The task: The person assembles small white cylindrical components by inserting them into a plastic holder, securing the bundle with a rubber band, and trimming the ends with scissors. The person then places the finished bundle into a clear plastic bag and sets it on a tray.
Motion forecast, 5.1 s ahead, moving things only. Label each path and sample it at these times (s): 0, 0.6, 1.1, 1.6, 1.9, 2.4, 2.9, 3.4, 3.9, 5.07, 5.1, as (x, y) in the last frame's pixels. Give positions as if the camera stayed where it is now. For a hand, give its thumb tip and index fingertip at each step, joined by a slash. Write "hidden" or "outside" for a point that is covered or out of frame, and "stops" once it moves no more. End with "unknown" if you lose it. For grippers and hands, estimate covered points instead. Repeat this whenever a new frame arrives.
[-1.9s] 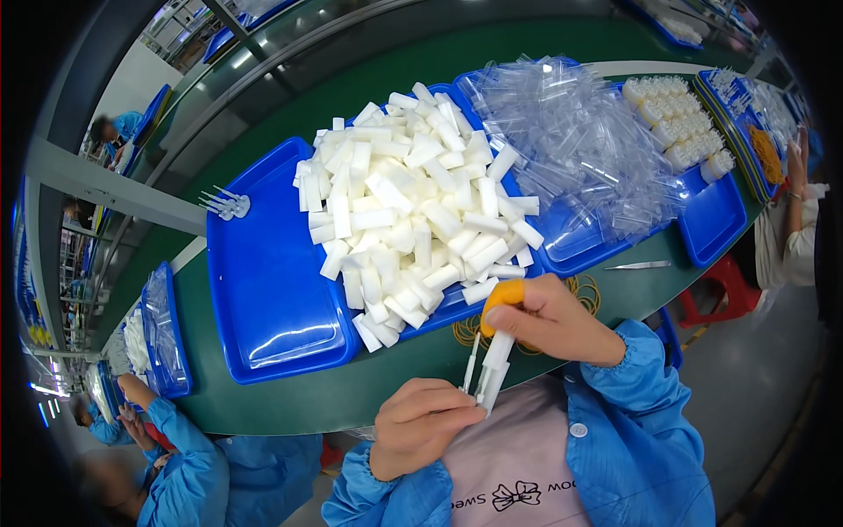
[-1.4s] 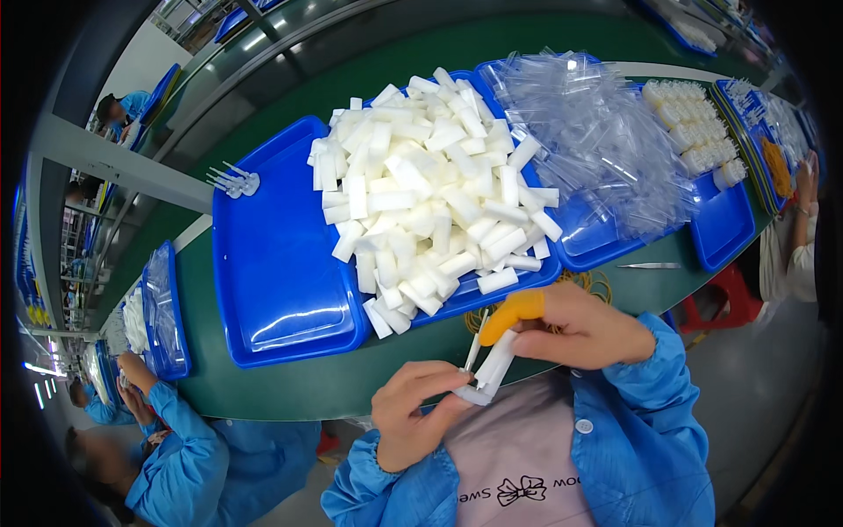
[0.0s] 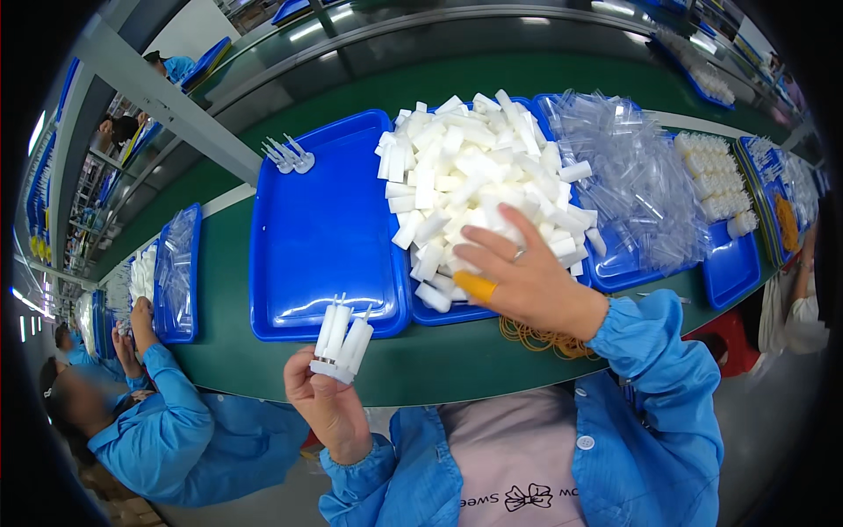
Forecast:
white pronged plastic holder: (337, 348) (376, 340) (468, 363) (489, 367) (493, 362) (498, 356) (502, 360) (450, 324) (513, 364) (526, 370) (526, 371)
white foam piece: hidden (517, 240) (545, 248) (522, 284) (524, 293) (522, 323) (508, 362) hidden hidden hidden hidden
white foam piece: hidden hidden (539, 316) (539, 316) (539, 316) (533, 319) (528, 320) (524, 322) (581, 278) (534, 360) (534, 360)
left hand: (313, 384)/(302, 353) (354, 373)/(337, 346) (457, 395)/(453, 388) (473, 397)/(469, 390) (478, 394)/(469, 387) (485, 390)/(491, 385) (491, 381)/(476, 351) (436, 355)/(427, 335) (490, 392)/(494, 377) (505, 390)/(505, 366) (506, 389)/(504, 364)
right hand: (488, 292)/(465, 280) (545, 236)/(521, 212) (564, 231)/(551, 188) (549, 275)/(529, 218) (552, 282)/(528, 216) (539, 310)/(511, 287) (529, 357)/(519, 339) (535, 337)/(538, 325) (597, 260)/(578, 255) (538, 371)/(537, 349) (539, 368)/(538, 346)

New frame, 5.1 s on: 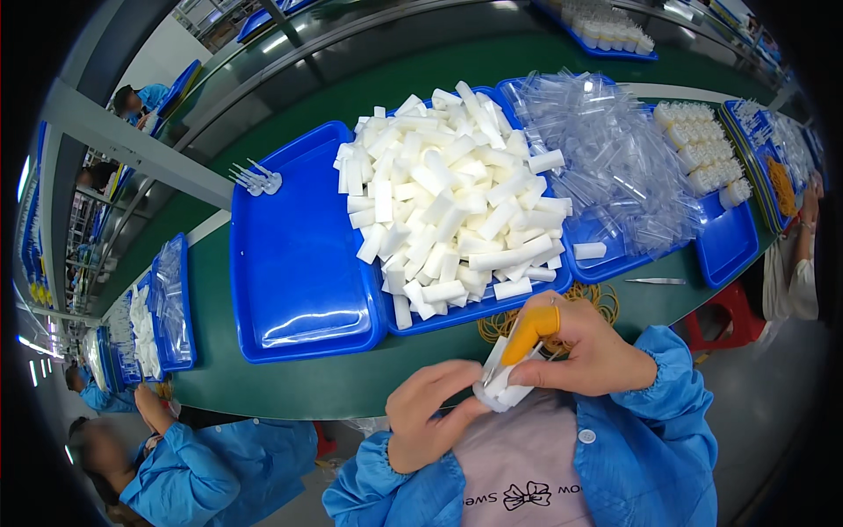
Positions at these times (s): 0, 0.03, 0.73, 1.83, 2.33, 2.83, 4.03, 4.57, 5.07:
white pronged plastic holder: (501, 379) (502, 380) (470, 349) (501, 352) (508, 361) (542, 417) (506, 348) stops
white foam piece: hidden hidden (511, 260) (518, 308) (515, 362) hidden hidden hidden hidden
clear plastic sleeve: hidden hidden hidden hidden hidden hidden (580, 328) (550, 323) (548, 321)
left hand: (484, 398)/(479, 376) (485, 397)/(479, 374) (462, 381)/(466, 371) (479, 397)/(505, 383) (501, 393)/(469, 339) (511, 418)/(530, 383) (493, 377)/(487, 321) (504, 385)/(481, 331) (511, 388)/(500, 345)
right hand: (511, 382)/(510, 359) (512, 379)/(511, 355) (508, 277)/(506, 248) (521, 289)/(507, 280) (514, 357)/(511, 338) (600, 250)/(595, 237) (567, 351)/(568, 315) (548, 343)/(563, 290) (543, 344)/(555, 301)

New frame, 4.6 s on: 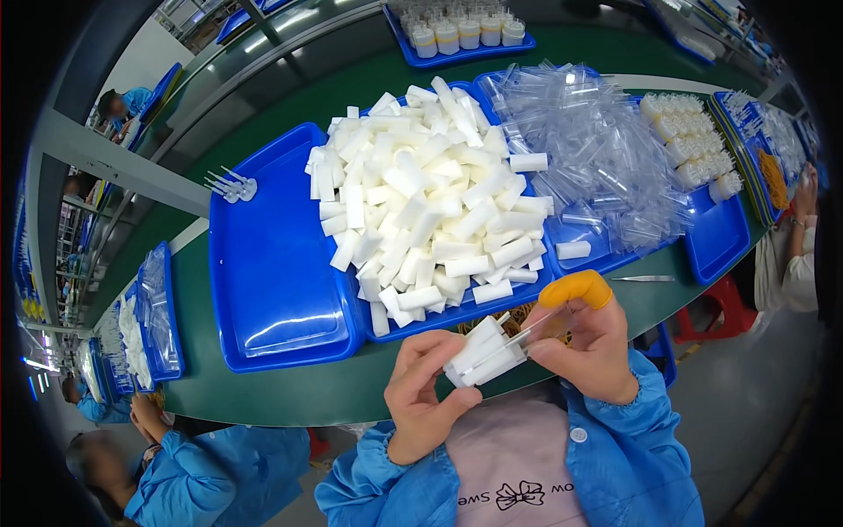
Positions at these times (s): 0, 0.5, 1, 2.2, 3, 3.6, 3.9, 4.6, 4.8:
white pronged plastic holder: (482, 356) (486, 359) (482, 344) (459, 346) (500, 359) (504, 357) (506, 355) (519, 362) (520, 362)
clear plastic sleeve: (529, 332) (529, 329) (517, 338) (468, 360) hidden hidden hidden hidden hidden
clear plastic sleeve: hidden hidden hidden hidden (577, 309) (566, 306) (560, 317) (572, 326) (572, 326)
left hand: (485, 394)/(459, 340) (492, 397)/(479, 354) (482, 379)/(453, 340) (418, 368)/(421, 341) (486, 396)/(456, 361) (496, 395)/(467, 358) (504, 397)/(474, 343) (513, 408)/(498, 351) (510, 408)/(507, 358)
right hand: (528, 353)/(543, 297) (523, 353)/(535, 307) (537, 344)/(540, 303) (570, 274)/(572, 239) (593, 303)/(586, 281) (574, 304)/(580, 261) (569, 317)/(577, 271) (571, 334)/(585, 281) (571, 334)/(586, 297)

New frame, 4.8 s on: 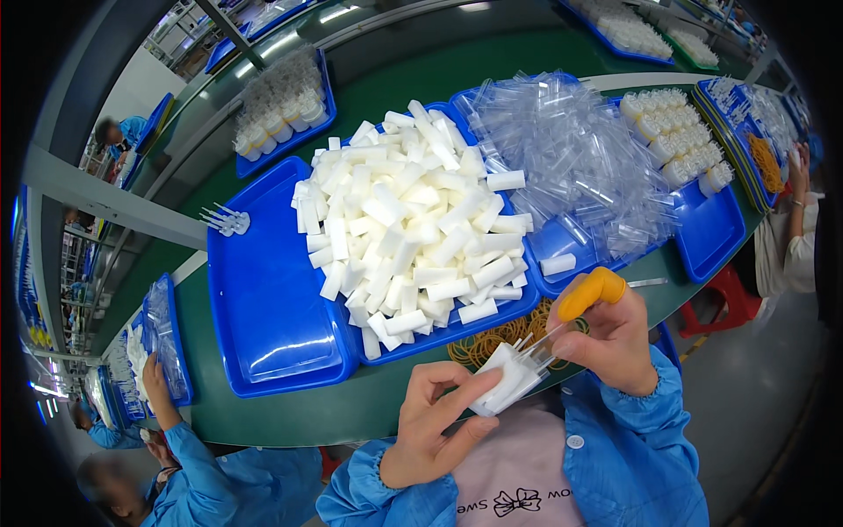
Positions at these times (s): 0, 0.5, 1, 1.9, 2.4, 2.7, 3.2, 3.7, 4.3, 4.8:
white pronged plastic holder: (503, 379) (495, 367) (481, 364) (469, 370) (461, 369) (469, 373) (477, 363) (487, 374) (497, 383) (529, 380)
clear plastic sleeve: (549, 344) (532, 353) (524, 360) (486, 382) (475, 382) (484, 386) (491, 377) hidden hidden hidden
clear plastic sleeve: hidden hidden hidden hidden hidden hidden (576, 270) (551, 344) (530, 382) (572, 362)
left hand: (496, 423)/(490, 376) (489, 405)/(477, 365) (472, 406)/(447, 359) (458, 407)/(432, 366) (446, 406)/(422, 362) (453, 412)/(428, 365) (464, 402)/(439, 360) (483, 415)/(451, 388) (490, 426)/(464, 378) (518, 428)/(517, 379)
right hand: (549, 351)/(563, 313) (538, 362)/(555, 327) (546, 354)/(558, 323) (566, 305)/(563, 277) (556, 272)/(551, 253) (542, 247)/(532, 212) (571, 283)/(560, 239) (552, 358)/(539, 328) (551, 375)/(541, 348) (570, 384)/(579, 330)

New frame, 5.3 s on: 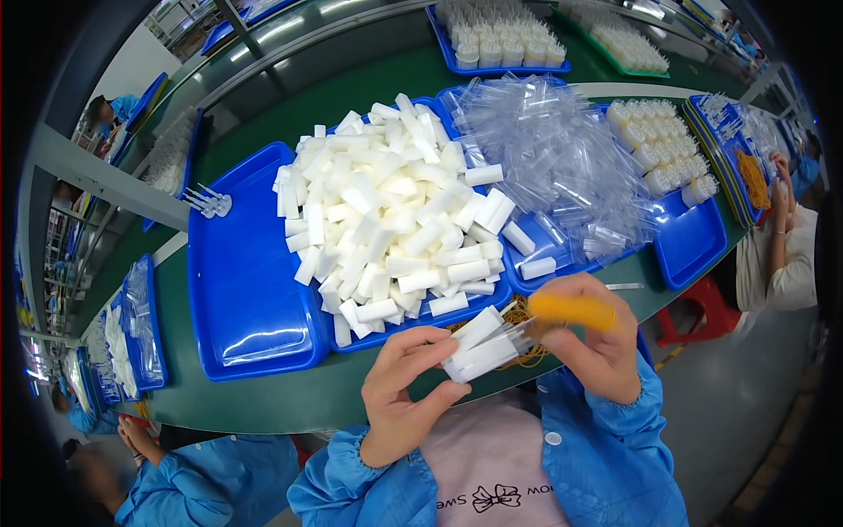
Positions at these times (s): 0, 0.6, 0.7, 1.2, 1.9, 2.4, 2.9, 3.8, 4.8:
white pronged plastic holder: (482, 347) (484, 357) (485, 361) (469, 342) (454, 345) (451, 347) (472, 361) (484, 372) (462, 341)
clear plastic sleeve: (518, 339) (514, 352) (507, 362) hidden hidden hidden hidden hidden hidden
clear plastic sleeve: hidden hidden hidden hidden hidden (564, 265) (519, 324) (539, 339) (511, 339)
left hand: (467, 391)/(450, 343) (465, 393)/(446, 346) (469, 399)/(450, 352) (453, 382)/(434, 341) (434, 384)/(415, 342) (436, 387)/(414, 346) (456, 405)/(432, 362) (476, 417)/(460, 360) (445, 375)/(428, 326)
right hand: (545, 344)/(547, 291) (532, 357)/(538, 333) (526, 368)/(536, 340) (518, 322)/(518, 292) (550, 228)/(538, 207) (554, 280)/(560, 229) (515, 343)/(503, 280) (554, 355)/(544, 308) (529, 341)/(537, 315)

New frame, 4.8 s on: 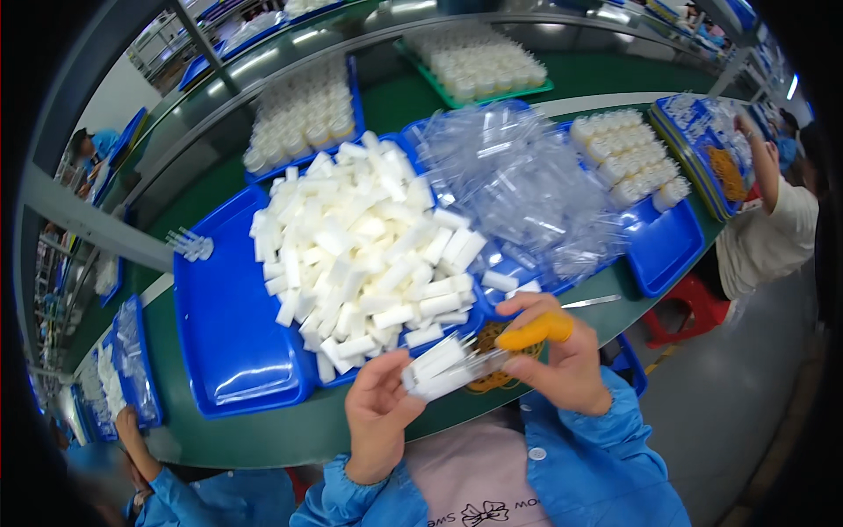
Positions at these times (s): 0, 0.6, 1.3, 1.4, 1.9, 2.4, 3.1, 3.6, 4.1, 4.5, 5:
white pronged plastic holder: (440, 369) (450, 381) (432, 376) (430, 377) (448, 380) (450, 386) (470, 381) (470, 393) (464, 389) (461, 414) (368, 405)
clear plastic sleeve: (485, 365) (467, 390) hidden hidden hidden hidden hidden hidden hidden hidden hidden
clear plastic sleeve: hidden hidden hidden hidden (529, 334) (523, 337) (514, 353) (500, 374) hidden hidden hidden
left hand: (426, 402)/(407, 357) (433, 417)/(407, 377) (413, 413)/(390, 373) (413, 413)/(389, 373) (438, 420)/(409, 384) (444, 428)/(412, 394) (458, 422)/(458, 383) (470, 427)/(450, 340) (462, 404)/(477, 359) (431, 406)/(483, 377) (360, 410)/(387, 365)
right hand: (502, 366)/(508, 341) (488, 388)/(489, 354) (529, 265)/(512, 239) (529, 266)/(513, 239) (525, 356)/(520, 321) (518, 357)/(515, 317) (505, 376)/(511, 326) (502, 395)/(493, 339) (458, 431)/(446, 349) (456, 443)/(431, 387) (528, 328)/(531, 302)

